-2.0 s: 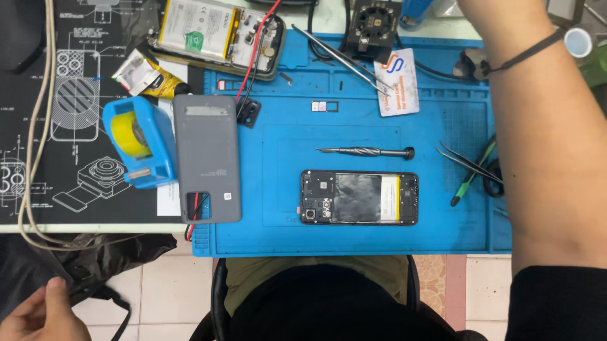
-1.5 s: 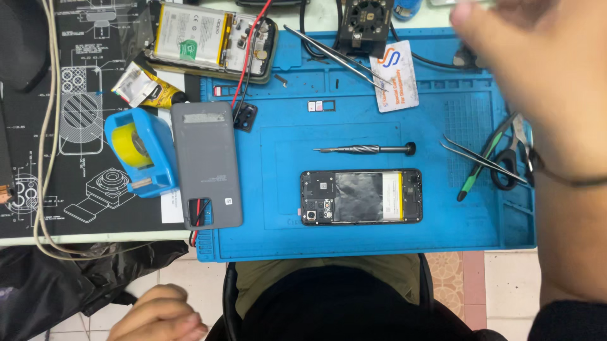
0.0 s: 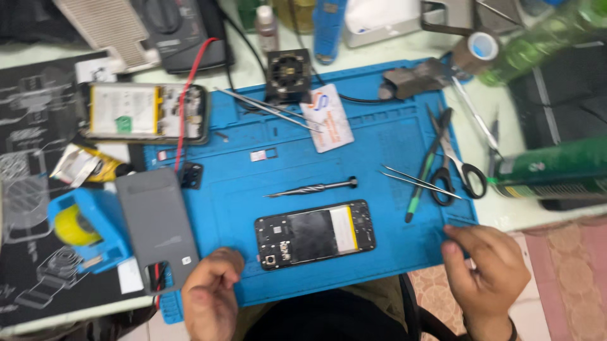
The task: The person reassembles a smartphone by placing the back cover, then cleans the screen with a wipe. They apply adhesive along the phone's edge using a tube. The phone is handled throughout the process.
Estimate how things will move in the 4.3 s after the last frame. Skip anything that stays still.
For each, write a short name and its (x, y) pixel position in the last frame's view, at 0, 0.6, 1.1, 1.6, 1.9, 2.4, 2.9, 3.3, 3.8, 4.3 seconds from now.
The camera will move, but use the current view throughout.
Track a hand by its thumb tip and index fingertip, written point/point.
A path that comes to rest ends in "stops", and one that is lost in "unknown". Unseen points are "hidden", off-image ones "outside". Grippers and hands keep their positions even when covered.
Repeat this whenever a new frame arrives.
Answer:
phone back cover: (156, 227) (156, 227) (156, 227) (173, 233) (72, 297) (39, 243) (36, 244) (21, 242) outside outside
yellow adhesive tube: (92, 166) (92, 166) (92, 166) (92, 166) (107, 157) (128, 139) (159, 147) (96, 165) (101, 180) (101, 180)
left hand: (193, 296)/(235, 279) (266, 263)/(260, 255) (208, 277)/(194, 287) (169, 277)/(159, 277) outside (38, 281)/(14, 287) (91, 263)/(2, 274) (48, 268)/outside outside outside
right hand: (439, 243)/(450, 232) (421, 223)/(429, 196) (419, 213)/(417, 188) (114, 131)/(123, 119) (126, 161)/(134, 140) (157, 154)/(155, 132) (177, 163)/(182, 123) (106, 163)/(122, 125) (290, 261)/(277, 235) outside

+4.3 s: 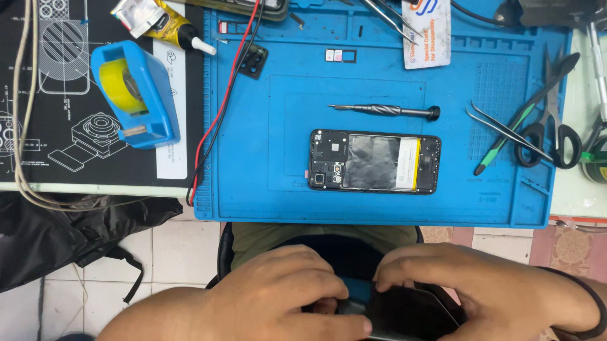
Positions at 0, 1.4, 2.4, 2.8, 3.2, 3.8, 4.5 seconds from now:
phone back cover: (394, 311) (503, 52) (497, 50) (497, 50) (497, 50) (497, 50) (527, 45)
small black camera lens cover: (252, 61) (261, 80) (329, 172) stops
left hand: (332, 334)/(357, 318) (275, 93)/(245, 37) (300, 205)/(253, 134) (298, 200)/(285, 158) (314, 172)/(299, 143) (315, 170)/(298, 134) (297, 169)/(276, 147)
right hand: outside/(381, 293) (539, 100)/(567, 78) (347, 191)/(338, 172) (346, 194)/(335, 176) (346, 189)/(337, 173) (353, 191)/(347, 166) (559, 48)/(579, 33)

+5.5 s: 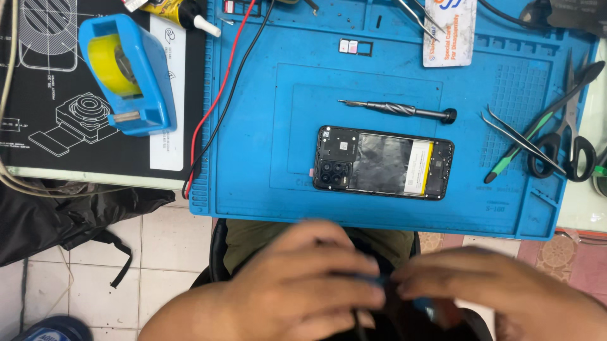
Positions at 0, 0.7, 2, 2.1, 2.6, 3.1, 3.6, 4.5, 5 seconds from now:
phone back cover: (403, 308) (379, 165) (377, 163) (377, 163) (377, 163) (378, 162) (381, 161) (388, 165) (386, 164)
left hand: (343, 319)/(360, 295) (318, 205)/(318, 160) (323, 194)/(321, 159) (323, 194)/(321, 160) (331, 195)/(332, 154) (317, 194)/(319, 160) (321, 196)/(325, 150) (357, 197)/(365, 160) (351, 196)/(365, 165)
right hand: (446, 339)/(407, 281) (392, 205)/(382, 149) (394, 204)/(378, 150) (392, 205)/(377, 151) (391, 204)/(367, 168) (378, 207)/(363, 167) (359, 199)/(347, 158) (423, 203)/(432, 155) (379, 201)/(400, 161)

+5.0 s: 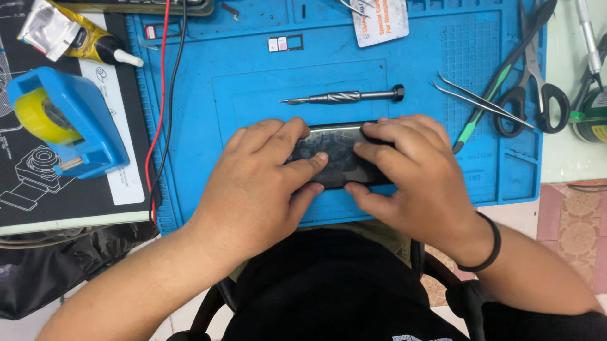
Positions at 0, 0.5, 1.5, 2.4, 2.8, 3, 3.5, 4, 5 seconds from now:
left hand: (316, 194)/(324, 160) (312, 191)/(323, 159) (313, 191)/(324, 158) (305, 186)/(321, 159) (305, 191)/(319, 160) (309, 189)/(313, 173) (339, 209)/(323, 194) (370, 231)/(363, 172) (371, 240)/(367, 175)
right hand: (351, 192)/(361, 148) (346, 190)/(349, 150) (334, 188)/(346, 152) (338, 192)/(346, 154) (353, 187)/(365, 158) (468, 171)/(469, 148) (411, 206)/(421, 178) (391, 164)/(404, 127) (327, 155)/(297, 135)

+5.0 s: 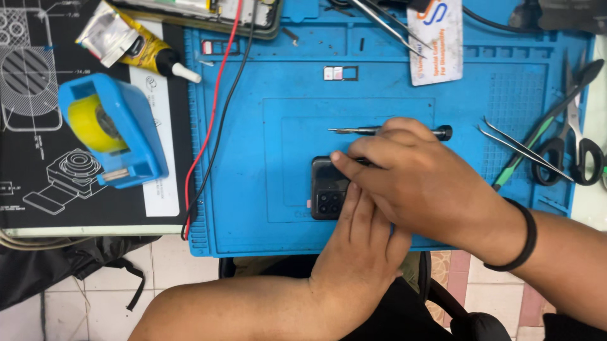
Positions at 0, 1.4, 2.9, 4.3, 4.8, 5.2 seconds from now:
phone back cover: (365, 188) (367, 187) (384, 183) (376, 187) stops
left hand: (392, 269)/(398, 205) (402, 261)/(412, 213) (324, 183)/(329, 147) (321, 225)/(343, 152) stops
right hand: (364, 184)/(338, 161) (355, 200)/(321, 186) (348, 246)/(327, 215) (383, 227)/(426, 168) (389, 225)/(401, 181) (374, 225)/(389, 176)

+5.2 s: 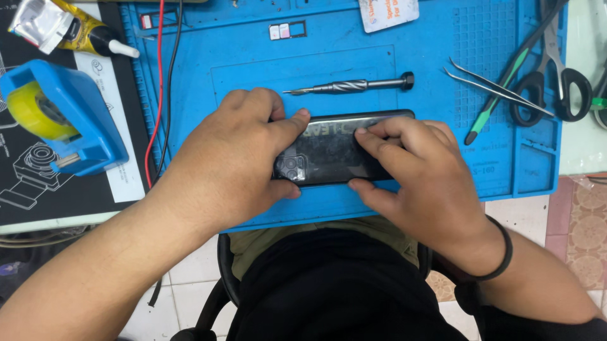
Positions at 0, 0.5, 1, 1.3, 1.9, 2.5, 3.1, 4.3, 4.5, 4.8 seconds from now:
phone back cover: (344, 149) (343, 147) (341, 145) (343, 148) (333, 150) (331, 153) (336, 153) stops
left hand: (291, 195)/(305, 117) (295, 191)/(305, 110) (298, 189)/(295, 116) (340, 176)/(306, 109) (386, 219)/(373, 156) (388, 220)/(376, 156) (384, 229)/(379, 156) (249, 174)/(231, 135) (268, 173)/(242, 125) (270, 148)/(245, 113)
right hand: (350, 190)/(356, 137) (351, 188)/(351, 140) (389, 181)/(389, 136) (421, 184)/(424, 157) (395, 171)/(409, 130) (381, 204)/(409, 158) (387, 142)/(374, 119) (353, 190)/(321, 109) (360, 186)/(335, 113) (356, 197)/(330, 114)

